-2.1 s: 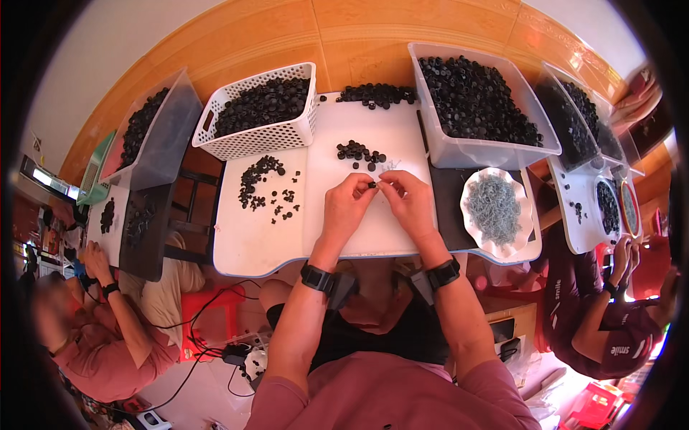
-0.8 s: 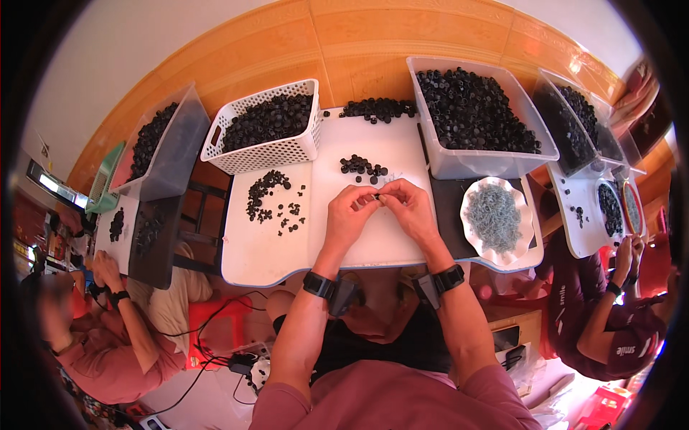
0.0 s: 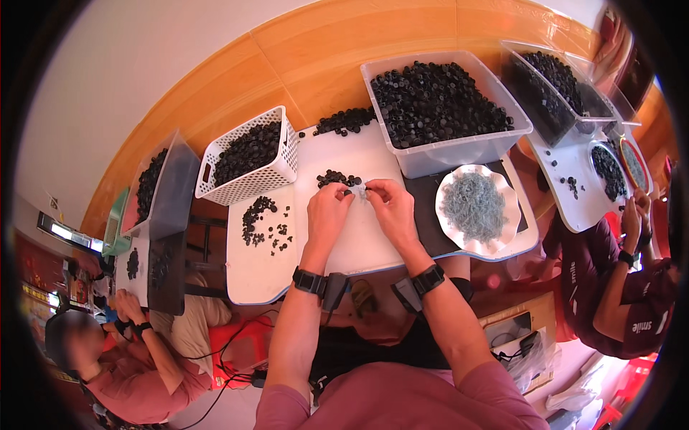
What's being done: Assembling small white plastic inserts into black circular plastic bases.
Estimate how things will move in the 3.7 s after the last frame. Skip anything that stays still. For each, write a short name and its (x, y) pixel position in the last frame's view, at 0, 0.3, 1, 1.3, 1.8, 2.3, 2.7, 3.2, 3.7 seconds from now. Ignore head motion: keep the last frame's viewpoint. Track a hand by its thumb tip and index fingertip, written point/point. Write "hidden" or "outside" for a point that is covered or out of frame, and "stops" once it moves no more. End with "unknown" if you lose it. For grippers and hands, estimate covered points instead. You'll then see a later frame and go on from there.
black round plastic base: (367, 188) (357, 197) (355, 201) (353, 202) stops
black round plastic cap: (348, 191) (348, 201) (348, 203) (349, 204) (352, 205) stops
left hand: (351, 198)/(344, 192) (346, 207)/(343, 199) (351, 209)/(348, 199) (352, 210)/(350, 199) (356, 211)/(351, 200) (354, 212)/(351, 201) (357, 211)/(353, 200) (359, 211)/(353, 203) (358, 211)/(350, 206)
right hand: (370, 192)/(372, 185) (363, 199)/(362, 191) (361, 201)/(359, 195) (360, 205)/(357, 198) stops

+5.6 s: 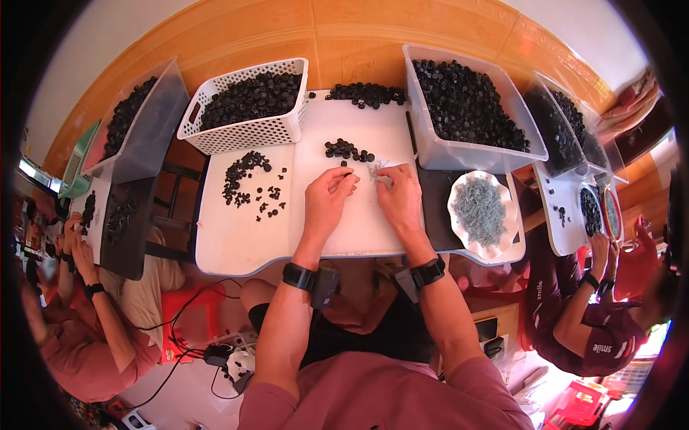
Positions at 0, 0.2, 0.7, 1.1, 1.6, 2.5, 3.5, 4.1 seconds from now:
black round plastic base: (343, 163) (343, 163) (343, 163) (343, 163) (343, 163) (342, 163) (362, 185) (360, 186)
left hand: (351, 177)/(353, 173) (351, 178)/(351, 171) (350, 177)/(350, 171) (350, 177)/(350, 171) (332, 171)/(331, 163) (343, 173)/(338, 161) (364, 190)/(359, 179) (362, 189)/(359, 180)
right hand: (382, 184)/(381, 176) (379, 185)/(381, 177) (381, 185)/(381, 176) (373, 187)/(377, 176) (371, 186)/(375, 182) (379, 176)/(380, 172) (371, 182)/(372, 178) (367, 186)/(369, 182)

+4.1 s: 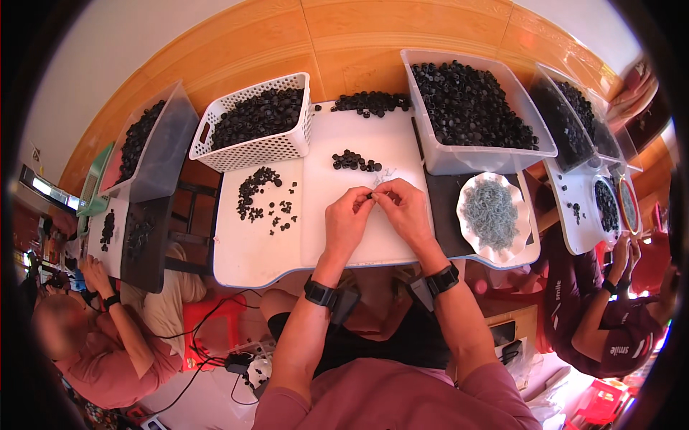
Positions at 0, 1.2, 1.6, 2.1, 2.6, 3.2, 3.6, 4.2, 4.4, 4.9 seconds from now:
black round plastic base: (369, 196) (386, 178) (386, 180) (376, 187) (373, 191) stops
black round plastic cap: hidden hidden (367, 175) (365, 191) stops
left hand: (371, 199)/(368, 190) (366, 175)/(361, 161) (368, 186)/(363, 174) (367, 198)/(363, 184) stops
right hand: (375, 196)/(378, 191) (388, 182)/(388, 175) (387, 183)/(388, 177) (379, 191)/(379, 184) stops

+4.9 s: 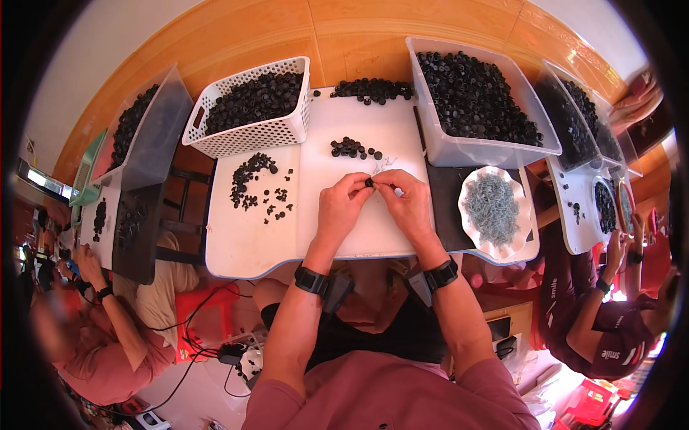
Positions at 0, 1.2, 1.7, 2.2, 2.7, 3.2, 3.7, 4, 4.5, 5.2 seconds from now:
black round plastic base: (369, 183) (361, 178) (346, 168) hidden hidden hidden hidden hidden hidden hidden
black round plastic cap: (368, 182) (360, 178) (345, 168) hidden hidden hidden hidden hidden hidden hidden
black round plastic base: hidden hidden hidden hidden (354, 154) (352, 162) (352, 179) (362, 183) stops
left hand: (369, 190)/(365, 177) (365, 183)/(364, 177) (348, 169)/(347, 163) (300, 114)/(298, 100) (360, 162)/(358, 153) (353, 170)/(350, 157) (357, 183)/(353, 172) (364, 191)/(360, 177) stops
right hand: (380, 183)/(378, 178) (402, 170)/(402, 163) (402, 168)/(400, 165) (403, 168)/(401, 165) (369, 185)/(370, 178) (367, 187)/(369, 186) (373, 179)/(369, 176) (370, 177)/(371, 173) (369, 182)/(371, 179) (372, 185)/(373, 182)

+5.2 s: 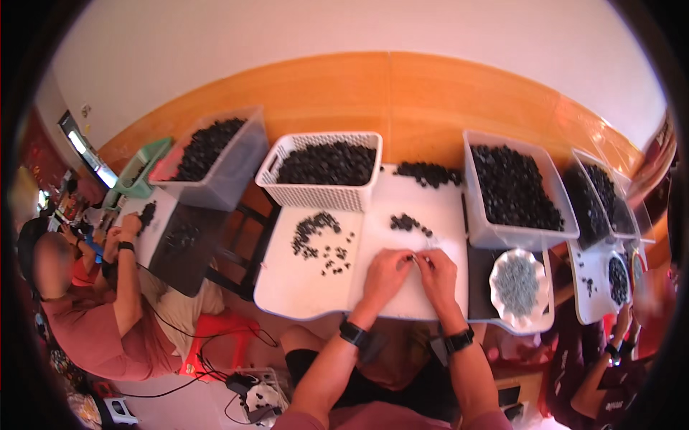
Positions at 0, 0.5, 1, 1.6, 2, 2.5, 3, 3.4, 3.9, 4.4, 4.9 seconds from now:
black round plastic base: (410, 258) (409, 258) (406, 256) (406, 257) (407, 256) (409, 254) (415, 253) (446, 240) (433, 241) (420, 247) (414, 248)
black round plastic cap: (428, 233) (428, 233) (428, 233) (428, 233) (428, 233) (428, 233) (428, 233) (426, 230) (418, 239) (412, 247) (414, 248)
left hand: (409, 263)/(409, 253) (410, 263)/(409, 253) (407, 261)/(404, 251) (406, 262)/(403, 253) (409, 260)/(405, 252) (410, 259)/(406, 250) (409, 259)/(408, 247) (422, 234)/(423, 225) (413, 245)/(414, 235) (410, 253)/(408, 243) (409, 254)/(409, 244)
right hand: (418, 257)/(420, 254) (418, 258)/(417, 254) (417, 257)/(415, 252) (413, 258)/(412, 254) (413, 257)/(414, 254) (417, 253)/(416, 249) (421, 252)/(419, 247) (445, 243)/(447, 237) (436, 246)/(439, 238) (423, 251)/(424, 244) (422, 251)/(423, 246)

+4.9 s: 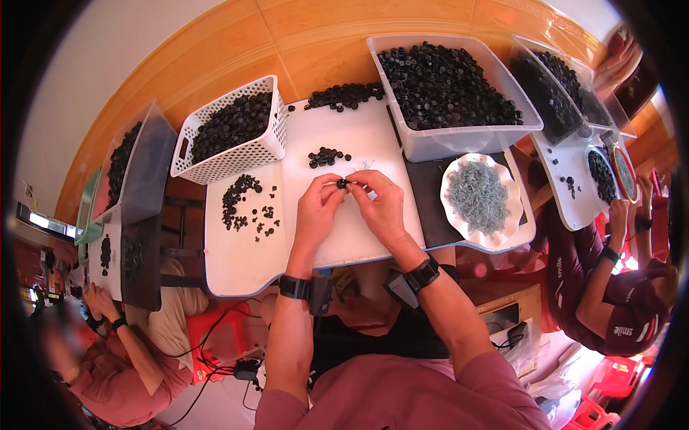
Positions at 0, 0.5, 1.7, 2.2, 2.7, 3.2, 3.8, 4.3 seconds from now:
black round plastic base: (344, 183) (343, 186) (347, 188) (341, 188) (339, 184) (335, 181) (330, 179) (325, 178)
black round plastic cap: (341, 184) (340, 186) (343, 189) (338, 187) (337, 185) (332, 182) (328, 180) (324, 179)
left hand: (342, 190)/(340, 179) (344, 192)/(340, 181) (347, 194)/(341, 185) (343, 193)/(340, 183) (340, 187)/(343, 181) (337, 184)/(335, 177) (335, 183)/(330, 177) (330, 181)/(325, 175)
right hand: (352, 184)/(351, 178) (351, 186)/(350, 180) (355, 187)/(352, 182) (350, 190)/(345, 184) (366, 180)/(364, 170) (372, 183)/(372, 175) (370, 187)/(370, 178) (366, 187)/(364, 180)

